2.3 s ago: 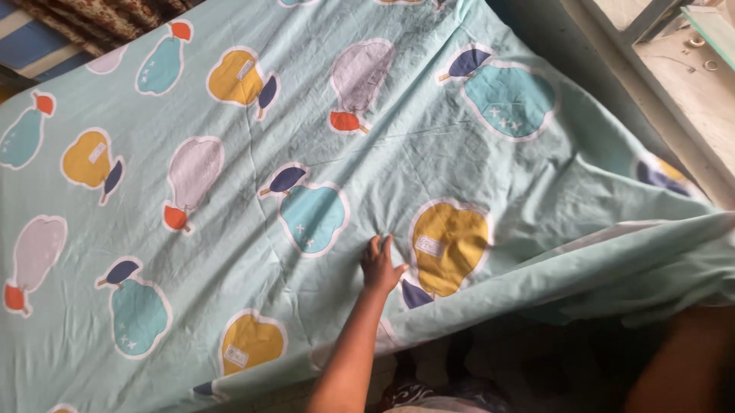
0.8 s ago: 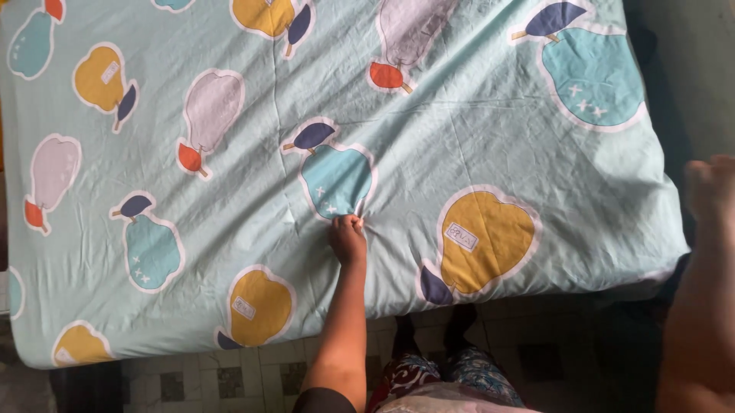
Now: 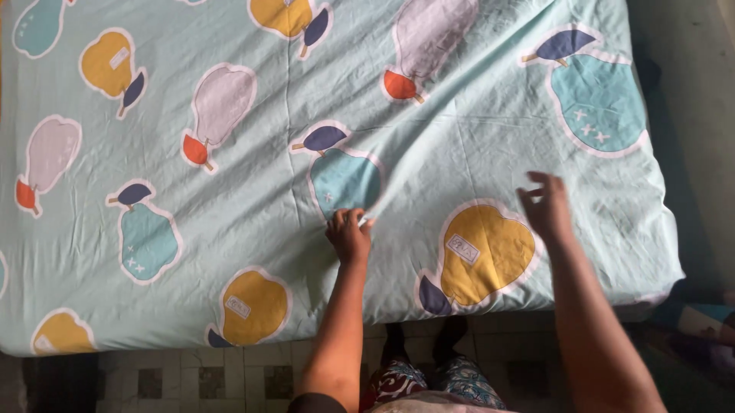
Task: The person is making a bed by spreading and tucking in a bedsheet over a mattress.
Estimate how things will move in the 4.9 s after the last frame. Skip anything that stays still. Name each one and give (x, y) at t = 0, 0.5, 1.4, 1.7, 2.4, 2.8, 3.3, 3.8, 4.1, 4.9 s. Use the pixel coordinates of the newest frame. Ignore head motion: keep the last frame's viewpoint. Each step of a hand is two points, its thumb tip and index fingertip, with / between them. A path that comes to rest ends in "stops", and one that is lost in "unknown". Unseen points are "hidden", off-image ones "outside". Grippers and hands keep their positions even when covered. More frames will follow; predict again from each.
mint pear-print bedsheet: (333, 161) (289, 184) (356, 123) (384, 110) (405, 79) (407, 76) (346, 145) (317, 179) (316, 183) (351, 132)
left hand: (370, 218)/(355, 210) (313, 199)/(310, 201) (416, 196)/(406, 190) (428, 176)/(423, 178) (432, 99)/(426, 100) (437, 105)/(431, 105) (363, 196)/(352, 184) (311, 272)/(296, 264) (293, 309)/(274, 305) (280, 340)/(273, 331)
right hand: (520, 191)/(532, 174) (409, 216)/(412, 190) (626, 165)/(647, 173) (662, 130)/(666, 131) (717, 34)/(719, 37) (600, 146)/(636, 123) (584, 148)/(616, 133) (403, 241)/(399, 215) (414, 237)/(406, 212) (336, 259)/(327, 245)

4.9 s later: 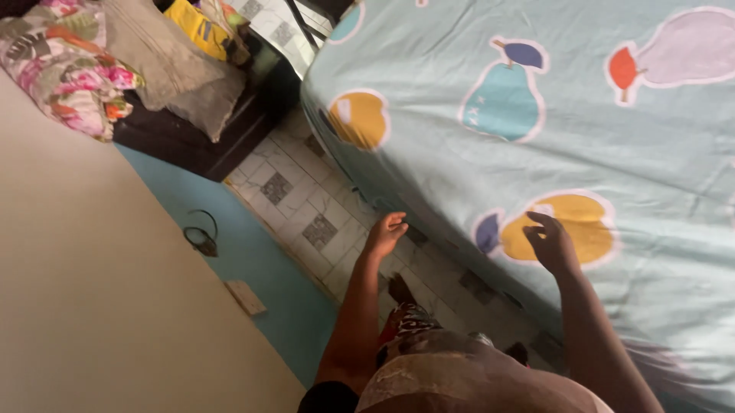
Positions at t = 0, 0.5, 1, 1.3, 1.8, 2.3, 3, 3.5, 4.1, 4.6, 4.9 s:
mint pear-print bedsheet: (551, 149) (551, 149) (551, 149) (464, 75) (427, 82) (410, 57) (432, 43) outside outside (433, 25) outside
left hand: (407, 227)/(404, 216) (330, 189)/(329, 181) (323, 138)/(322, 131) (323, 123)/(316, 105) (303, 111)/(302, 107) (284, 50)/(284, 48) (347, 47)/(346, 67) outside outside outside outside
right hand: (526, 230)/(531, 214) (400, 193)/(398, 185) (367, 120)/(367, 118) (353, 118)/(355, 113) (333, 116)/(342, 113) (315, 85)/(309, 101) (313, 4)/(302, 21) outside (319, 17)/(319, 25) (320, 60)/(325, 64) outside

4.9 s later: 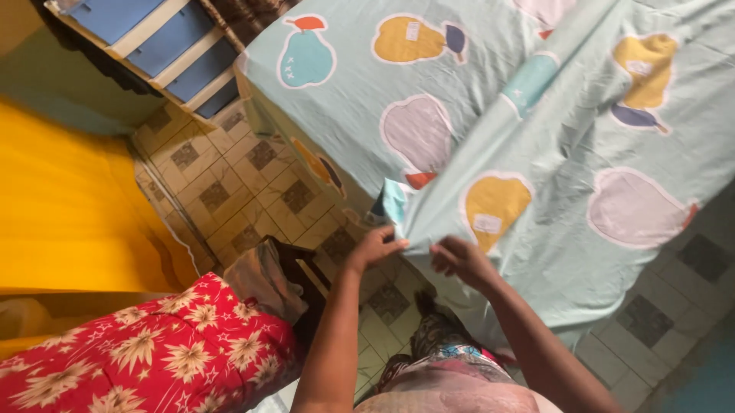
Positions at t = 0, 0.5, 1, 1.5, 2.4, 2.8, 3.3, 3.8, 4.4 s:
mint pear-print bedsheet: (517, 149) (500, 125) (493, 130) (471, 117) (460, 141) (455, 138) (446, 127) (458, 110) (460, 77)
left hand: (405, 243)/(408, 233) (425, 271)/(425, 276) (388, 183)/(370, 205) (376, 202)/(390, 174) (361, 195)/(357, 187) (351, 181)/(355, 168) (332, 143)/(338, 149) (282, 116)/(285, 108) (327, 128)/(331, 115)
right hand: (435, 248)/(434, 256) (408, 212)/(416, 184) (374, 219)/(380, 209) (357, 213)/(358, 204) (372, 224)/(379, 220) (383, 177)/(394, 183) (364, 146)/(362, 149) (348, 155)/(350, 156) (378, 101)/(395, 93)

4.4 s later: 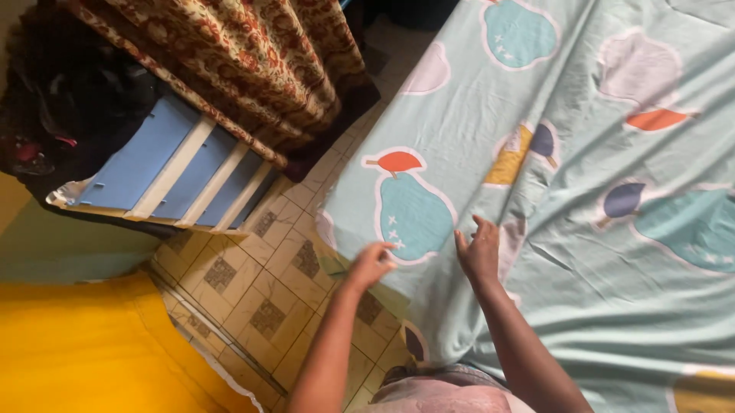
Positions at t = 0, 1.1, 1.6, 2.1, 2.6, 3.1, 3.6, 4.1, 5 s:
mint pear-print bedsheet: (563, 195) (476, 188) (468, 197) (404, 193) (376, 180) (419, 210) (414, 195) (435, 183) (421, 213)
left hand: (393, 266)/(392, 247) (335, 240)/(329, 218) (315, 236)/(312, 223) (259, 209)/(260, 201) (230, 184)/(233, 179) (279, 211)/(286, 200) (325, 203)/(320, 194) (298, 175)/(297, 176) (303, 185)/(302, 187)
right hand: (456, 232)/(474, 216) (442, 176)/(442, 177) (349, 240)/(356, 232) (279, 221)/(281, 216) (247, 195)/(253, 190) (358, 294)/(363, 305) (301, 297)/(302, 297) (367, 306)/(365, 304) (350, 365)/(360, 362)

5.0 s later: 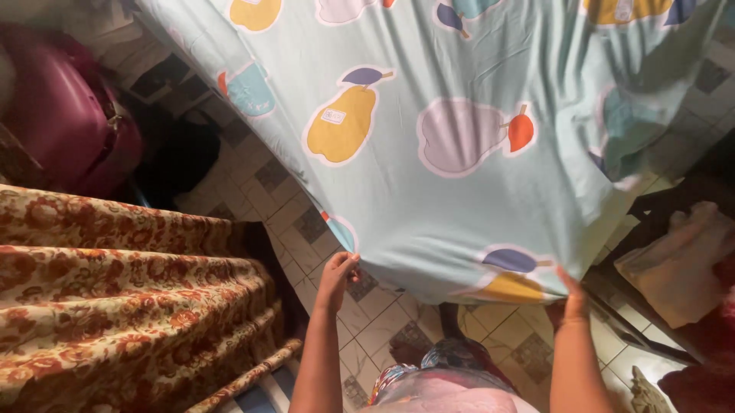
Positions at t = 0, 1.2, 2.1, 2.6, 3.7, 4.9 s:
mint pear-print bedsheet: (436, 132) (365, 93) (365, 93) (365, 93) (365, 93) outside
left hand: (356, 255)/(356, 260) (311, 236)/(313, 233) (193, 169)/(197, 166) (141, 100)/(147, 99) outside outside
right hand: (561, 269)/(556, 261) (329, 209)/(329, 206) (269, 119)/(275, 113) (196, 57)/(199, 54) outside outside

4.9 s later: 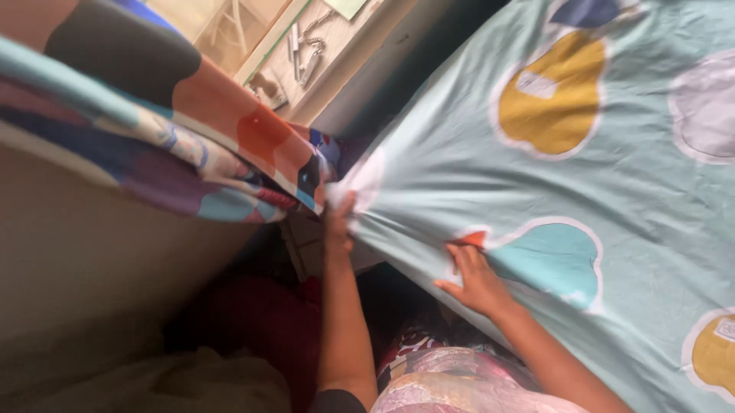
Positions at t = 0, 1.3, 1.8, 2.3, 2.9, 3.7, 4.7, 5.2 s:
mint pear-print bedsheet: (574, 195) (662, 213) (637, 193) (628, 138) (564, 125) (551, 123) (558, 92) (570, 130)
left hand: (357, 197)/(359, 189) (446, 153)/(439, 157) (408, 152)/(395, 150) (386, 167)/(383, 173) (377, 157)/(377, 163) (378, 164)/(379, 169) (378, 157)/(378, 162) (371, 157)/(374, 160)
right hand: (438, 284)/(450, 246) (508, 259)/(504, 249) (518, 231)/(511, 222) (526, 69)/(529, 51) (523, 46)/(514, 46) (492, 60)/(491, 57) (433, 144)/(419, 142) (495, 104)/(509, 105)

